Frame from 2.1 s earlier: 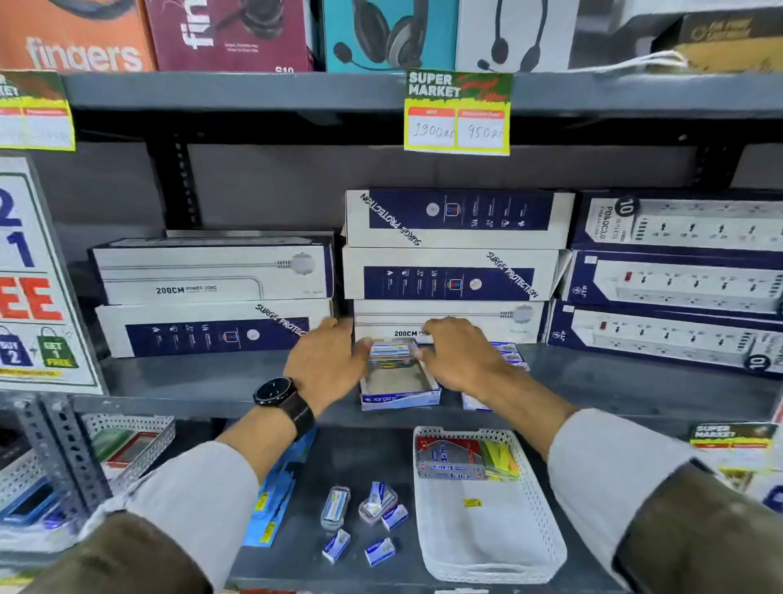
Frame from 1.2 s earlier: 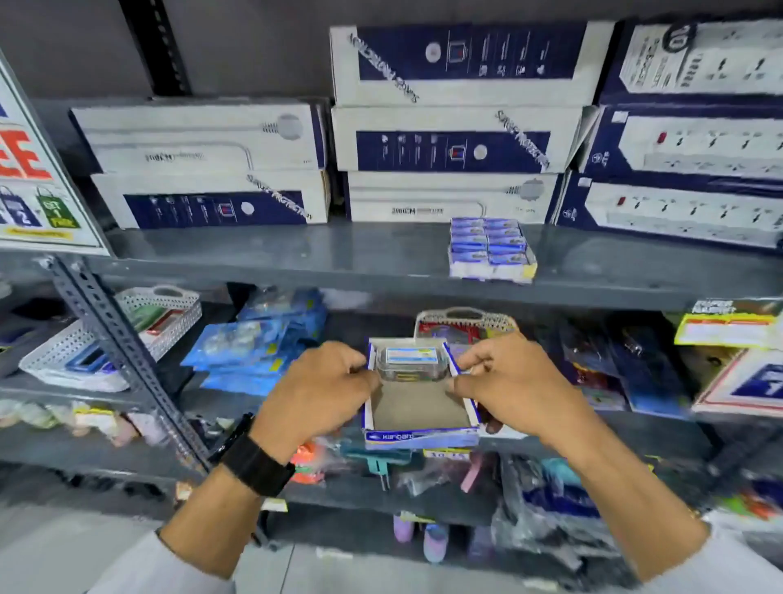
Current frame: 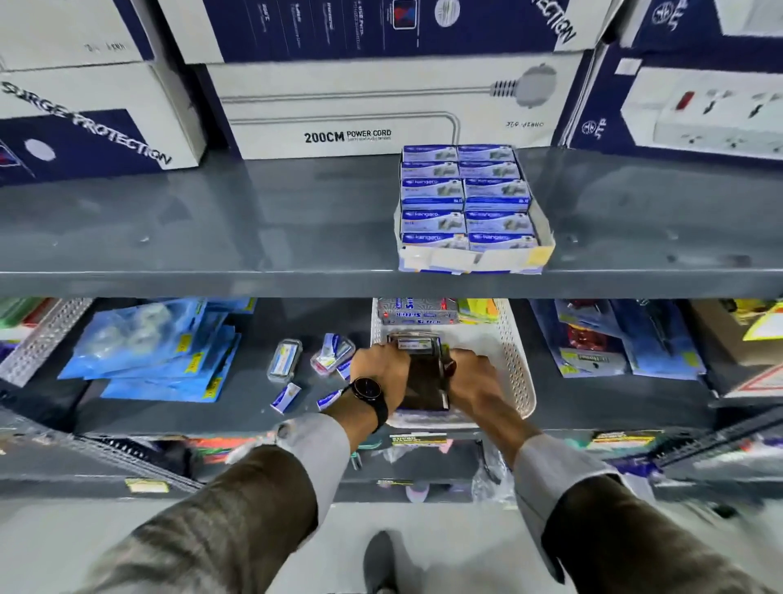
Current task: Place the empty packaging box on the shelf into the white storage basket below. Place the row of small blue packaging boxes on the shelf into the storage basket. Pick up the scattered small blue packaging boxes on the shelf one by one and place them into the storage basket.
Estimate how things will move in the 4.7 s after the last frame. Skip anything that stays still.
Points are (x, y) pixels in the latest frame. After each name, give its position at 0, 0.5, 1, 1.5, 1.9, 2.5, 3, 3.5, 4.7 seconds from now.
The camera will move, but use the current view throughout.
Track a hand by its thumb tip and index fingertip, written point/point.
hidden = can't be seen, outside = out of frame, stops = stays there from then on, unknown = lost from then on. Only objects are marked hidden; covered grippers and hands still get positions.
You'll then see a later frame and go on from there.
carton filled with small blue boxes: (470, 208) (470, 208) (470, 208) (484, 235) (512, 469) (486, 367) (474, 360) (479, 373) (477, 363)
left hand: (384, 366)/(386, 370) (432, 376)/(428, 362) (414, 134)/(397, 175) (438, 208)/(434, 250) (463, 461)/(481, 472) (456, 368)/(453, 384) (457, 357)/(455, 367) (431, 393)/(433, 396) (289, 433)/(249, 375)
right hand: (450, 368)/(446, 367) (481, 379)/(475, 369) (544, 146)/(539, 144) (569, 239)/(560, 265) (602, 476)/(605, 488) (537, 368)/(528, 362) (514, 355)/(509, 345) (522, 388)/(515, 378) (308, 398)/(293, 381)

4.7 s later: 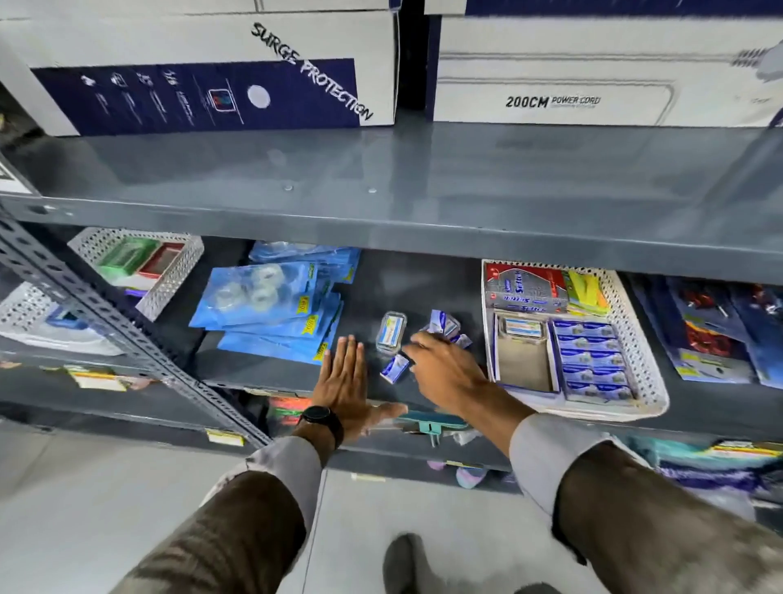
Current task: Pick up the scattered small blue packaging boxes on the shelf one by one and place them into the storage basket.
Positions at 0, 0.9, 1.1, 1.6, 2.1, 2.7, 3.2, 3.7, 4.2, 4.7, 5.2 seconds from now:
clear plastic case of clips: (390, 332) (429, 298) (531, 309) (521, 342) stops
clear plastic case of colorful clips: (443, 328) (443, 328) (443, 328) (443, 328) (443, 328) (426, 331) (513, 324) (525, 362) stops
small blue staple box: (394, 369) (394, 369) (394, 369) (394, 369) (394, 369) (394, 369) (394, 369) (394, 369) (394, 369) (393, 371) (426, 350)
small blue staple box: (437, 321) (437, 321) (437, 321) (437, 321) (437, 321) (416, 322) (403, 329) stops
left hand: (404, 402)/(357, 343) (401, 386)/(365, 345) (401, 386)/(364, 346) (403, 386)/(367, 346) (403, 385)/(366, 344) (402, 385)/(366, 345) (401, 385)/(364, 343) (401, 385)/(365, 346) (402, 385)/(366, 345) (402, 385)/(365, 344) (420, 381)/(394, 342)
right hand: (426, 370)/(409, 352) (432, 323)/(455, 301) (521, 341)/(542, 317) (539, 359)/(529, 344) (457, 341)/(445, 319) (438, 340)/(421, 306) (515, 342)/(518, 309) (528, 383)/(526, 352) (551, 364)/(526, 330) (416, 367)/(393, 357) (439, 351)/(428, 337)

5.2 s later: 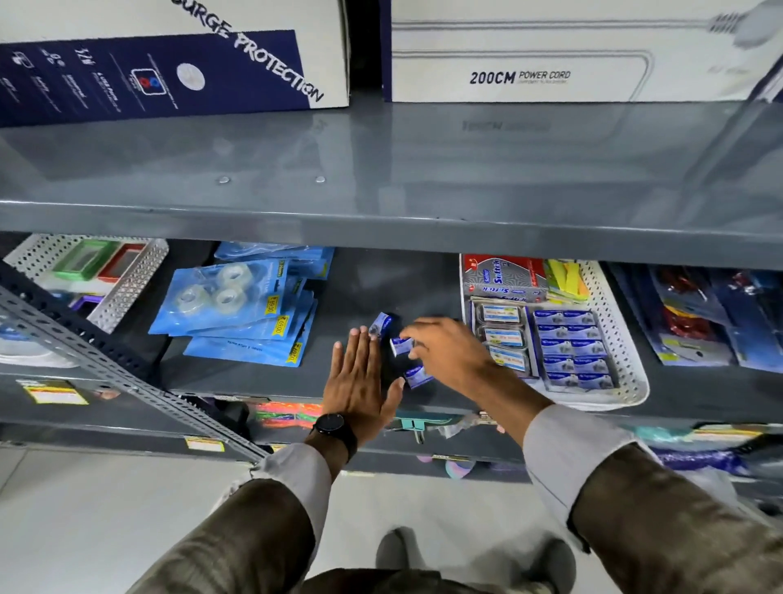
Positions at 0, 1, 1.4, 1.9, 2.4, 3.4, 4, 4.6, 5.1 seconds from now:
small blue staple box: (403, 347) (571, 352) hidden hidden hidden hidden hidden hidden hidden
small blue staple box: (418, 376) (418, 376) (418, 376) (418, 376) (418, 376) (418, 376) (415, 376) (570, 334) hidden
small blue staple box: (436, 341) (436, 341) (436, 341) (436, 341) (422, 332) hidden hidden hidden hidden
left hand: (397, 379)/(370, 340) (423, 393)/(388, 348) stops
right hand: (415, 348)/(403, 333) (591, 370)/(570, 352) (576, 371)/(567, 363) (455, 347)/(438, 338) (439, 332)/(424, 323) (621, 362)/(602, 354) (438, 365)/(426, 366) (574, 344)/(557, 328) (620, 374)/(604, 368)

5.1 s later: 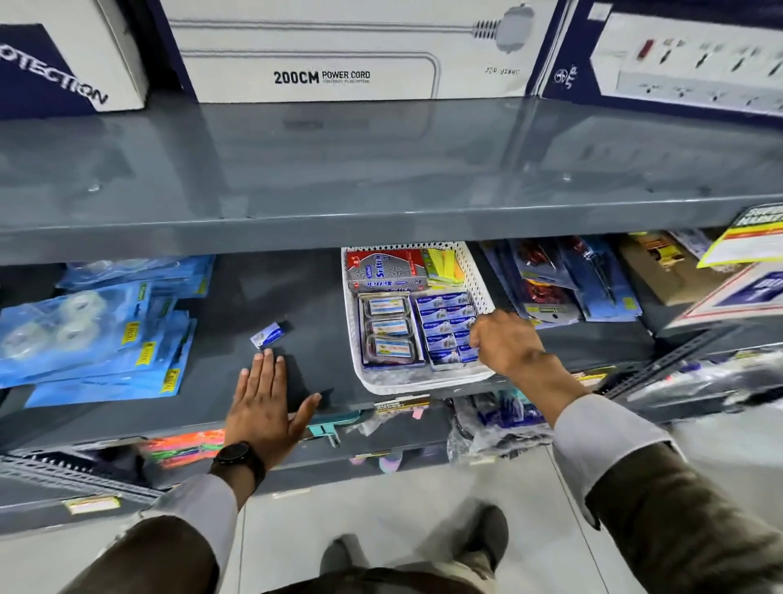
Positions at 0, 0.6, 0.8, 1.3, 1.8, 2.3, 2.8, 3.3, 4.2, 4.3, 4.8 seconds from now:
clear plastic case of colorful clips: (390, 349) (390, 349) (390, 349) (390, 349) (390, 349) (390, 349) (390, 349) (392, 346) (399, 350) (397, 351) (407, 349)
small blue staple box: (267, 336) (267, 336) (268, 335) (278, 349) (337, 339) (456, 345) hidden hidden hidden hidden hidden
left hand: (313, 395)/(275, 362) (282, 398)/(240, 367) (280, 397)/(239, 364) (279, 395)/(237, 363) (279, 397)/(239, 366) (323, 388)/(304, 356) (324, 386)/(304, 353) (326, 386)/(304, 353) (377, 351)/(374, 347) (375, 352)/(373, 348) (401, 340)/(394, 314)
right hand: (487, 345)/(476, 342) (362, 315)/(349, 315) (294, 336)/(282, 333) (291, 350)/(273, 349) (359, 343)/(338, 333) (470, 353)/(449, 346) (454, 359)/(443, 359) (400, 364)/(396, 332) (417, 356)/(413, 348) (423, 352)/(420, 348) (435, 332)/(427, 309)

